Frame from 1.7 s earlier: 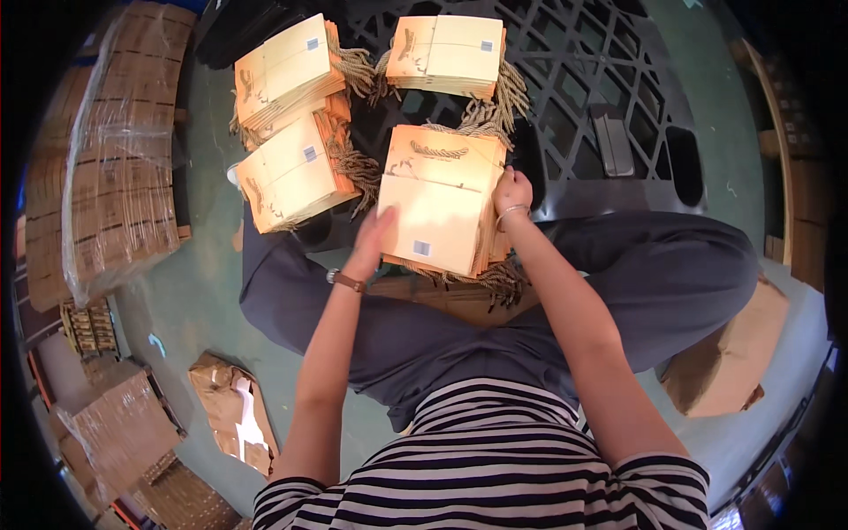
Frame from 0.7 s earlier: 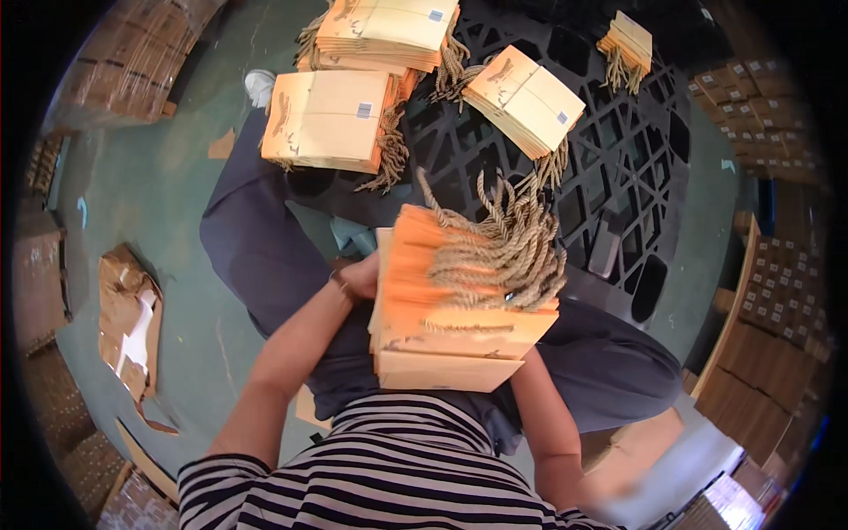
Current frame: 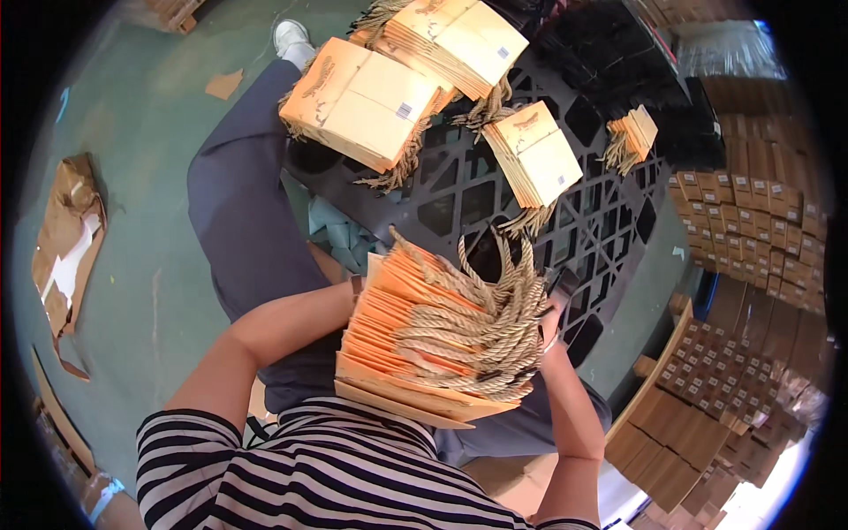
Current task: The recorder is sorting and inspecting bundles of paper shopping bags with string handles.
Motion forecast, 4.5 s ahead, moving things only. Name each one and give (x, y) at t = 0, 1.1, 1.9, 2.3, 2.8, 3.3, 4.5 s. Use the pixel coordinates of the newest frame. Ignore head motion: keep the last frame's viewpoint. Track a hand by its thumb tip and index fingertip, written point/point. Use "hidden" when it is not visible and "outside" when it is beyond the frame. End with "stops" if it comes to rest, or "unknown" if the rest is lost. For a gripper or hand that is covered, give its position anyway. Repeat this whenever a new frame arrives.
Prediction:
stack of cream and orange paper bags: (437, 331) (459, 330) (431, 316) (454, 249) (476, 222) (487, 222) (487, 222)
left hand: (417, 269)/(442, 280) (428, 259)/(451, 273) (370, 268)/(400, 273) (433, 192)/(439, 199) (440, 160)/(437, 184) (366, 278)/(361, 275) (419, 303)/(420, 311)
right hand: (509, 310)/(511, 290) (532, 7)/(527, 11) (458, 365)/(459, 311) (496, 262)/(488, 245) (530, 232)/(501, 226) (393, 297)/(396, 280) (461, 316)/(464, 308)

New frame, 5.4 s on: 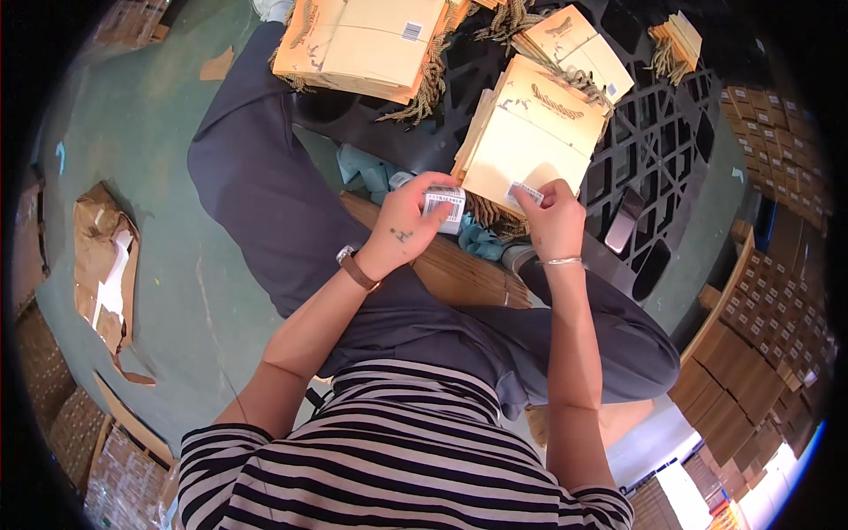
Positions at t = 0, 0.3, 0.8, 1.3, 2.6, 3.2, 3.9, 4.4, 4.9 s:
blue strip of barcode labels: (444, 209) (458, 217) (483, 230) (468, 230) (466, 231) (471, 219) (484, 212) (461, 209) (477, 223)
cream paper bag with rope handles: (537, 139) (542, 139) (660, 205) (614, 193) (614, 193) (614, 193) hidden hidden hidden
cream paper bag with rope handles: hidden hidden (538, 130) (538, 130) (538, 130) (544, 129) (601, 196) stops
left hand: (448, 211)/(453, 188) (455, 225)/(463, 197) (474, 240)/(496, 210) (459, 242)/(483, 222) (465, 209)/(461, 215) (469, 218)/(476, 177) (476, 208)/(476, 210) (460, 196)/(467, 188) (473, 220)/(484, 173)
right hand: (526, 199)/(544, 199) (549, 201)/(577, 204) (666, 249)/(666, 250) (582, 202)/(612, 216) (543, 184)/(547, 187) (570, 183)/(589, 186) (597, 213)/(599, 212) (540, 177)/(551, 176) (566, 176)/(583, 182)

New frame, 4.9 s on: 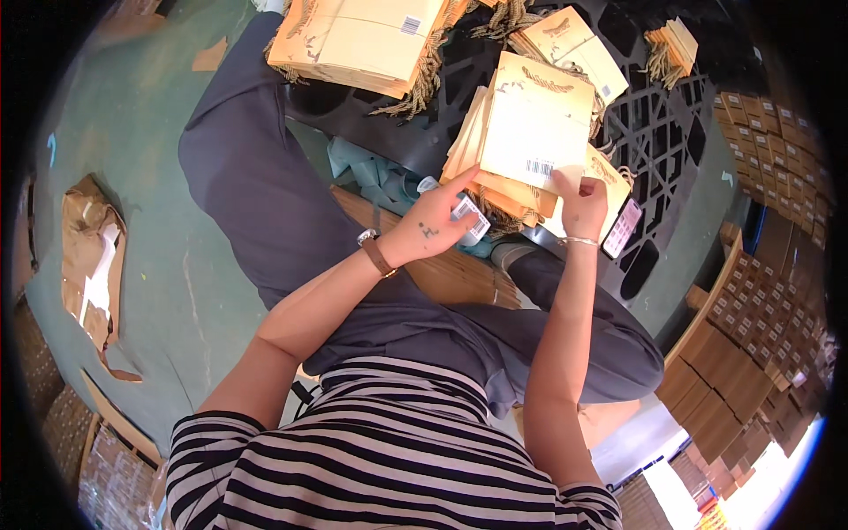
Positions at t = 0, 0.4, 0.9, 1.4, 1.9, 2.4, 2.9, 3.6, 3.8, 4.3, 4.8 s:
blue strip of barcode labels: (469, 220) (466, 210) (479, 217) (470, 222) (478, 230) (482, 226) (471, 226) (485, 228) (494, 227) (476, 239) (475, 234)
cream paper bag with rope handles: (537, 125) (642, 168) (601, 188) (601, 188) (601, 188) (601, 188) (601, 188) hidden hidden hidden hidden
cream paper bag with rope handles: hidden (536, 128) (536, 128) (536, 128) (542, 126) (563, 153) (678, 161) (602, 196) stops
cream paper bag with rope handles: hidden hidden hidden hidden hidden hidden (540, 143) (540, 143) (540, 143) (540, 143) (656, 178)
left hand: (465, 217)/(478, 170) (459, 215)/(475, 173) (472, 212)/(475, 209) (465, 200)/(467, 197) (479, 217)/(486, 164) (475, 226)/(488, 172) (462, 225)/(483, 178) (475, 224)/(482, 218) (476, 226)/(483, 219) (477, 229)/(490, 198) (469, 238)/(490, 211)
right hand: (559, 176)/(575, 183) (646, 223)/(650, 213) (583, 219)/(585, 217) (539, 161)/(544, 162) (547, 171)/(579, 181) (593, 201)/(593, 198) (653, 229)/(652, 216) (551, 231)/(558, 223) (506, 233)/(510, 222) (548, 196)/(570, 198) (654, 232)/(654, 222)

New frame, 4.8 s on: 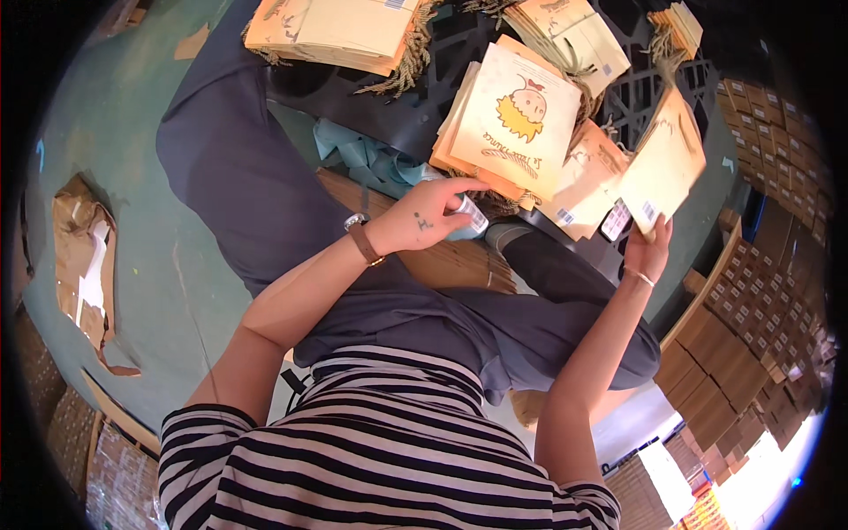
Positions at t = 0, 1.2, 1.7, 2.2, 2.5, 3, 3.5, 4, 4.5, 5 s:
blue strip of barcode labels: (469, 216) (449, 197) (451, 195) (460, 225) (455, 219) (451, 191) (467, 215) (440, 220) (454, 206) (431, 195)
cream paper bag with rope handles: (664, 162) (606, 177) stops
small bundle of cartoon-printed paper bags: (517, 122) (530, 142) (525, 128) (544, 158) (539, 152) (659, 94) (516, 125) stops
cream paper bag with rope handles: hidden hidden hidden hidden hidden hidden (517, 123) (517, 123) (514, 123) (521, 95)
left hand: (462, 220)/(485, 191) (461, 199)/(459, 141) (460, 189)/(451, 135) (469, 221)/(478, 172) (469, 215)/(477, 165) (453, 184)/(473, 157) (465, 209)/(473, 215) (454, 191)/(445, 203) (459, 200)/(466, 194) (433, 187)/(448, 177)
right hand: (657, 216)/(657, 206) (562, 170)/(554, 171) (562, 153)/(556, 153) (580, 184)/(570, 177) (569, 176)/(559, 169) (658, 148)/(671, 121) (552, 170)/(550, 160) (496, 180)/(506, 180) (484, 173)/(514, 120) (496, 113)/(516, 92)

